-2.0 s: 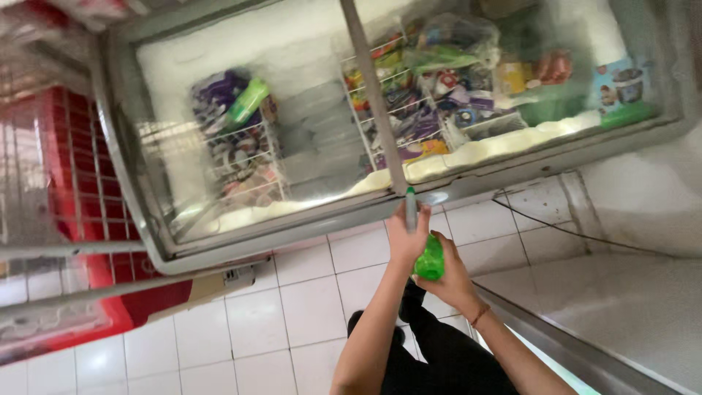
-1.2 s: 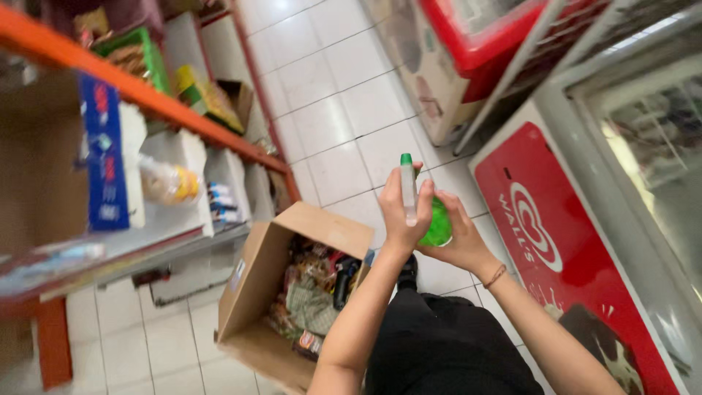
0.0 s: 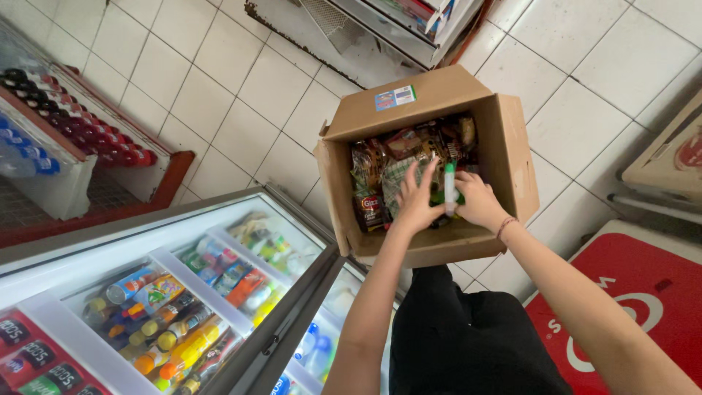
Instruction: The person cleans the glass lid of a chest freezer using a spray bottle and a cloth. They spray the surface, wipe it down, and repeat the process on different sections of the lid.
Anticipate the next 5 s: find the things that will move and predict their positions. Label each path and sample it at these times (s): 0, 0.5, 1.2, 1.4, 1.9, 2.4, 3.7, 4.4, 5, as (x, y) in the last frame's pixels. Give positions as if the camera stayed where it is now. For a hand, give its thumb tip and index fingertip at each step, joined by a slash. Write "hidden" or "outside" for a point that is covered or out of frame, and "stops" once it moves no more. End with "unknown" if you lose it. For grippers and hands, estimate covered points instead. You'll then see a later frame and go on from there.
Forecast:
green spray bottle: (448, 192) (468, 176) (481, 156) (481, 156) (481, 156) hidden hidden hidden hidden
folded olive-brown cloth: hidden (409, 188) (449, 167) (483, 185) outside outside outside outside outside
grey-green checked cloth: (398, 182) (447, 196) (451, 204) hidden hidden hidden hidden hidden hidden
left hand: (453, 208)/(429, 162) (436, 211)/(437, 194) (441, 183)/(434, 171) (476, 196)/(478, 179) outside outside outside outside outside
right hand: (454, 211)/(450, 188) (459, 177)/(461, 156) (476, 171)/(489, 158) (525, 180)/(499, 176) outside outside outside outside outside

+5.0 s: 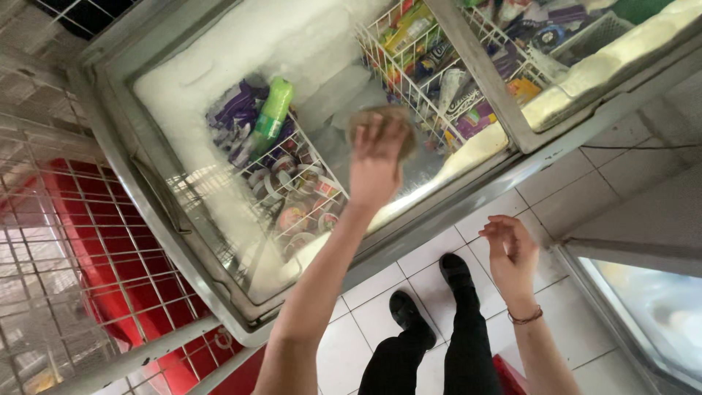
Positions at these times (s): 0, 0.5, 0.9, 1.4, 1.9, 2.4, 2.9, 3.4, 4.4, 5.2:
folded olive-brown cloth: (382, 133) (396, 96) (405, 96) (471, 176) (516, 173) (354, 279) (343, 273) (236, 337) (185, 279) (426, 210)
left hand: (392, 156)/(404, 127) (406, 121)/(412, 86) (399, 120)/(410, 89) (484, 202)/(483, 179) (531, 206)/(537, 166) (362, 298)/(369, 272) (370, 296)/(358, 265) (269, 345)/(239, 325) (213, 272)/(184, 255) (447, 228)/(451, 201)
right hand: (493, 231)/(491, 221) (522, 236)/(519, 226) (516, 228)/(511, 220) (514, 224)/(510, 214) (536, 228)/(533, 218) (462, 243)/(459, 237) (378, 279)/(373, 270) (351, 290)/(346, 283) (317, 285)/(313, 280) (507, 200)/(506, 192)

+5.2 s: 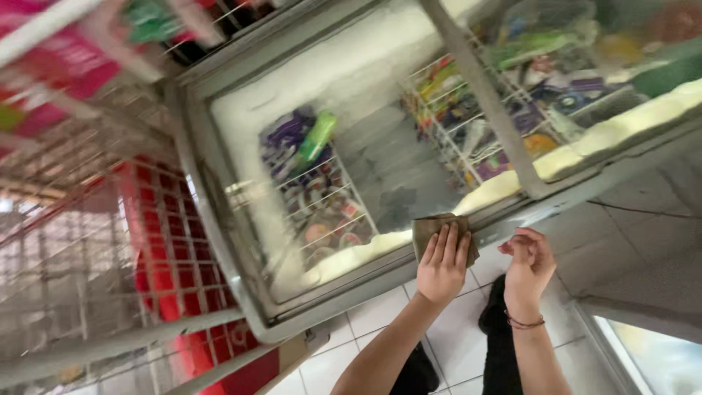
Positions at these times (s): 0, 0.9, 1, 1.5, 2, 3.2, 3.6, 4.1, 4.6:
folded olive-brown cloth: (443, 238) (621, 142) (621, 105) (660, 103) outside outside outside (681, 134) (649, 139)
left hand: (461, 256)/(466, 232) (600, 173)/(647, 154) (599, 118)/(653, 95) (650, 111)/(679, 106) (700, 95)/outside outside outside (682, 164)/(700, 148) (649, 164)/(684, 143)
right hand: (517, 239)/(517, 231) outside outside outside outside outside outside outside outside

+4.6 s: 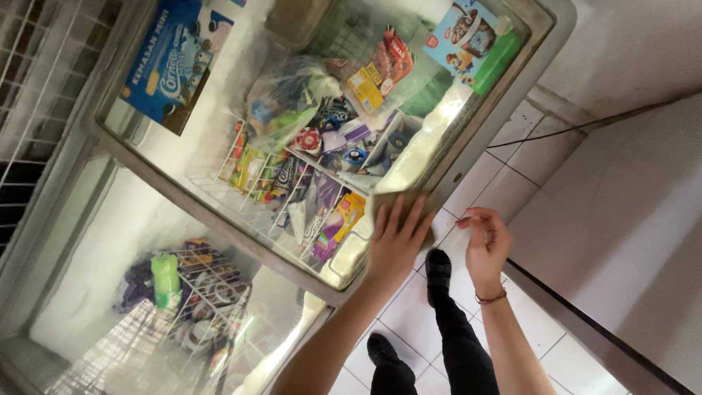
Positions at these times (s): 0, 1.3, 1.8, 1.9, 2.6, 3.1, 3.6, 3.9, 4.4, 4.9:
folded olive-brown cloth: (403, 217) (371, 268) (328, 326) (275, 383) (294, 373) outside outside outside outside outside
left hand: (413, 241)/(428, 214) (377, 302)/(380, 281) (324, 367)/(328, 346) outside outside outside outside outside outside outside
right hand: (475, 218)/(468, 214) (397, 312)/(389, 304) (377, 343)/(370, 336) (352, 357)/(346, 350) outside outside outside outside outside outside

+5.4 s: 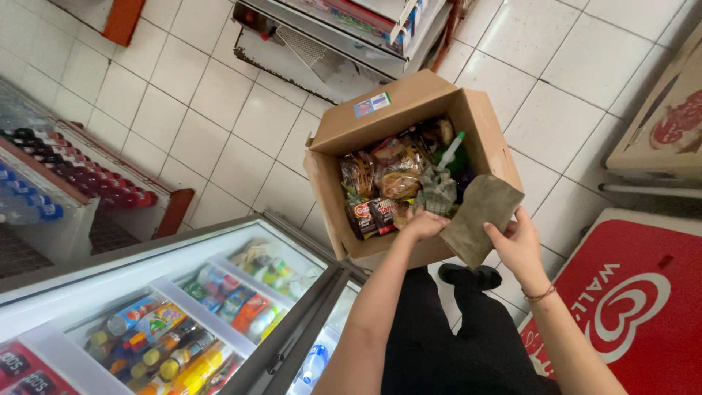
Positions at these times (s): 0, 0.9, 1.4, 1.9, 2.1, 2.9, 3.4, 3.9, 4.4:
folded olive-brown cloth: (482, 218) (457, 199) (444, 190) (444, 190) (444, 190) hidden hidden hidden hidden
grey-green checked cloth: (435, 194) (460, 182) (621, 244) outside outside outside outside outside outside
left hand: (451, 218)/(449, 221) (449, 204)/(445, 159) (609, 262)/(592, 249) outside outside outside outside outside outside
right hand: (487, 222)/(499, 203) (464, 210)/(461, 184) (648, 246)/(637, 232) outside outside outside outside outside outside

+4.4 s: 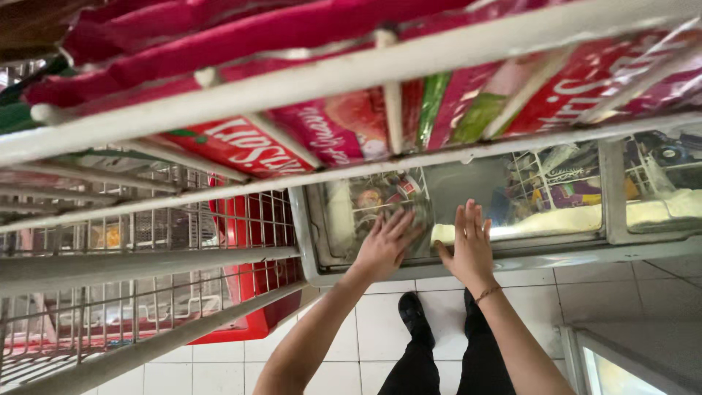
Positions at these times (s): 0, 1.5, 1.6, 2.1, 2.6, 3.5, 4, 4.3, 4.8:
grey-green checked cloth: (400, 227) (535, 186) (532, 221) (567, 197) (502, 260) (468, 267) (484, 244) (505, 131) (542, 128)
left hand: (402, 253)/(421, 226) (526, 210)/(552, 185) (522, 233)/(557, 223) (572, 214)/(597, 199) (497, 275)/(527, 266) (473, 279)/(496, 266) (490, 271)/(502, 241) (519, 152)/(527, 124) (544, 145)/(563, 122)
right hand: (437, 240)/(461, 206) (591, 248)/(622, 227) (599, 247)/(630, 226) (630, 252)/(657, 231) (586, 261)/(603, 241) (544, 262)/(558, 244) (557, 252)/(569, 236) (587, 212)/(610, 188) (618, 191)/(633, 170)

